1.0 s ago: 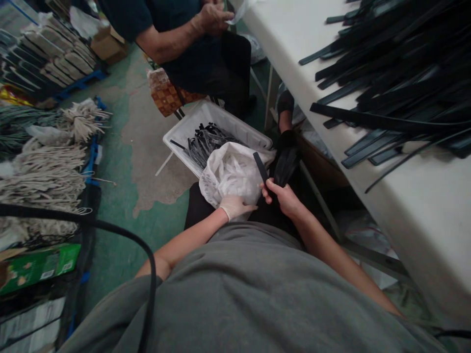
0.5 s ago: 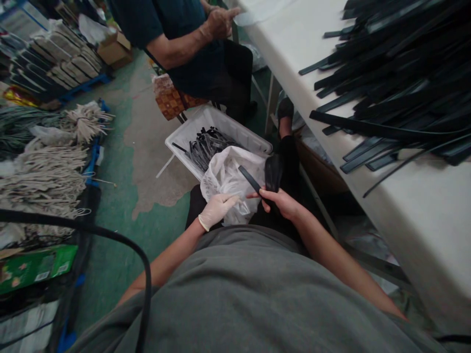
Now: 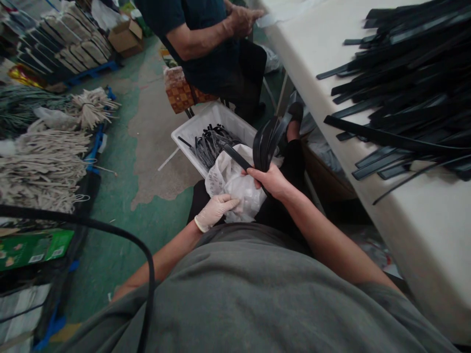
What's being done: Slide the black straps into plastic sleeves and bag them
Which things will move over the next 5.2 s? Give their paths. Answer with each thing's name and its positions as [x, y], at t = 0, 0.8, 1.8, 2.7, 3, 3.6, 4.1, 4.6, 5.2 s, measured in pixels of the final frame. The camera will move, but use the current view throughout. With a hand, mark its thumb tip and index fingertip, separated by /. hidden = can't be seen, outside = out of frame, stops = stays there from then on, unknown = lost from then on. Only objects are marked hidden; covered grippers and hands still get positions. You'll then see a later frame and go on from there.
bundle of black straps: [265, 147] [273, 110] [241, 155] [269, 162] [264, 163] [240, 166] [281, 171] [242, 171] [258, 157]
black strap: [238, 159] [240, 114] [219, 181] [241, 186] [238, 188] [221, 193] [253, 187] [215, 186] [225, 167]
clear plastic sleeve: [239, 192] [243, 171] [239, 195] [221, 182] [219, 184] [209, 194] [219, 191] [237, 209] [229, 195]
left hand: [241, 201]/[241, 206] [247, 216]/[246, 221] [247, 200]/[249, 204] [222, 173]/[226, 177] [225, 175]/[229, 181] [208, 179]/[220, 184] [209, 182]/[222, 187] [246, 211]/[252, 217] [230, 188]/[229, 193]
right hand: [246, 170]/[244, 175] [248, 132]/[245, 138] [233, 186]/[235, 189] [255, 193]/[257, 201] [251, 192]/[255, 201] [240, 197]/[249, 209] [265, 194]/[267, 205] [235, 193]/[233, 202] [241, 177]/[242, 186]

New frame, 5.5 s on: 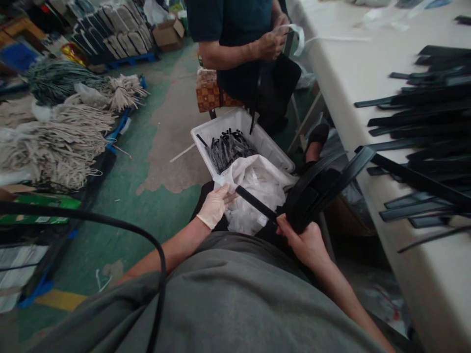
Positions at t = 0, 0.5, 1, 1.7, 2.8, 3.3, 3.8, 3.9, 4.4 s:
bundle of black straps: [313, 193] [285, 187] [231, 174] [247, 187] [271, 187] [282, 186] [282, 190] [295, 199] [286, 165]
black strap: [257, 204] [250, 204] [218, 202] [225, 206] [238, 205] [232, 202] [224, 215] [227, 220] [233, 195]
clear plastic sleeve: [224, 183] [227, 188] [180, 178] [200, 192] [210, 192] [209, 197] [226, 218] [233, 226] [233, 226]
left hand: [230, 182]/[230, 188] [244, 194]/[242, 199] [207, 196]/[210, 198] [209, 195]/[214, 197] [223, 194]/[229, 196] [223, 201]/[230, 202] unknown
right hand: [278, 217]/[279, 231] [262, 211]/[266, 226] [227, 205]/[235, 219] [235, 211]/[243, 225] [253, 212]/[251, 215] [259, 204]/[251, 197] [252, 221]/[251, 223] [266, 227]/[267, 233] [266, 180]/[257, 177]

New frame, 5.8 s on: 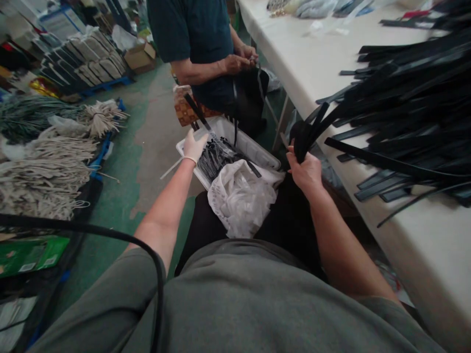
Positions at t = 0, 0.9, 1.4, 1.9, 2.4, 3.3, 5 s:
bundle of black straps: [305, 137] [278, 189] [270, 185] [257, 182] [254, 180] [261, 186] [259, 190]
black strap: hidden hidden hidden hidden hidden [245, 189] [233, 214]
clear plastic sleeve: hidden hidden [235, 193] [227, 213] [237, 217] [145, 193] [209, 199]
right hand: [286, 152]/[287, 149] [262, 203]/[259, 203] [255, 197]/[248, 204] [238, 202]/[242, 207] [239, 203]/[239, 206] [250, 201]/[247, 212] [246, 216]/[247, 219]

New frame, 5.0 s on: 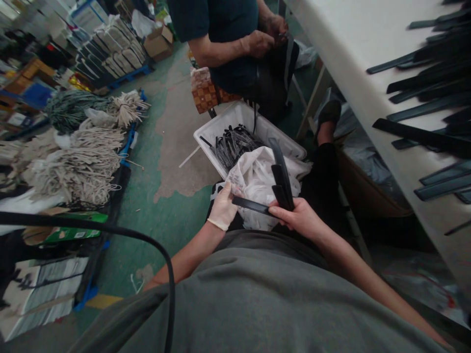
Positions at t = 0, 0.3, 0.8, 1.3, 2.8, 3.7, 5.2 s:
bundle of black straps: [282, 181] [286, 180] [262, 175] [247, 177] [274, 185] [255, 172] [265, 169]
black strap: [252, 206] [254, 200] [247, 198] [236, 199] [246, 207] [225, 174] [229, 173]
clear plastic sleeve: [227, 189] [227, 188] [229, 188] [207, 188] [221, 194] [220, 167] [236, 180]
left hand: [230, 180]/[232, 187] [230, 181]/[233, 187] [242, 188]/[241, 193] [227, 191]/[231, 194] [227, 192]/[232, 194] [225, 174]/[230, 177] [232, 177]/[236, 177]
right hand: [266, 208]/[267, 212] [269, 205]/[272, 209] [258, 201]/[263, 207] [248, 204]/[260, 216] [259, 205]/[259, 209] [251, 199]/[254, 208] [247, 195]/[254, 209]

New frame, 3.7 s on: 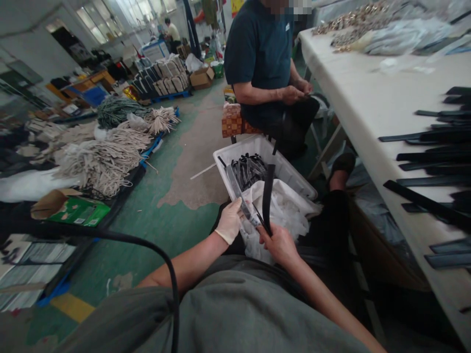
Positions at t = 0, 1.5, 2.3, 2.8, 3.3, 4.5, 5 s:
bundle of black straps: [267, 201] [279, 201] [273, 200] [261, 197] [334, 209] [345, 215] [345, 217]
black strap: [239, 196] [245, 197] [241, 197] [243, 196] [239, 134] hidden hidden
clear plastic sleeve: [236, 189] [250, 204] [255, 219] [263, 231] [280, 195] hidden hidden
left hand: [240, 196]/[244, 201] [248, 200]/[251, 201] [240, 186]/[244, 186] [240, 174]/[243, 175] [221, 95]/[227, 107] unknown
right hand: [259, 226]/[260, 236] [257, 221]/[261, 237] [259, 224]/[255, 232] [255, 227]/[257, 235] [304, 222]/[298, 219] [317, 226]/[310, 226] [317, 226]/[311, 224]

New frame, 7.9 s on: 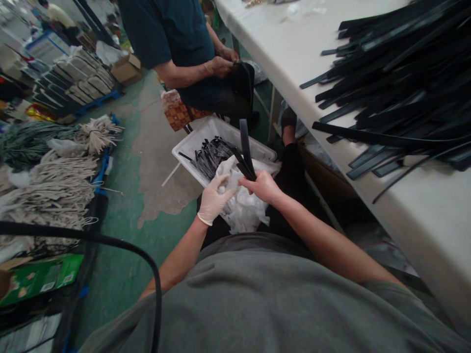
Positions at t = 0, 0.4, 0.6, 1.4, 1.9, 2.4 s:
bundle of black straps: [246, 159] [235, 160] [237, 161] [252, 139] stops
right hand: [240, 181]/[244, 187] [235, 185]/[241, 192] [236, 183]/[241, 189] [242, 159]/[246, 164] stops

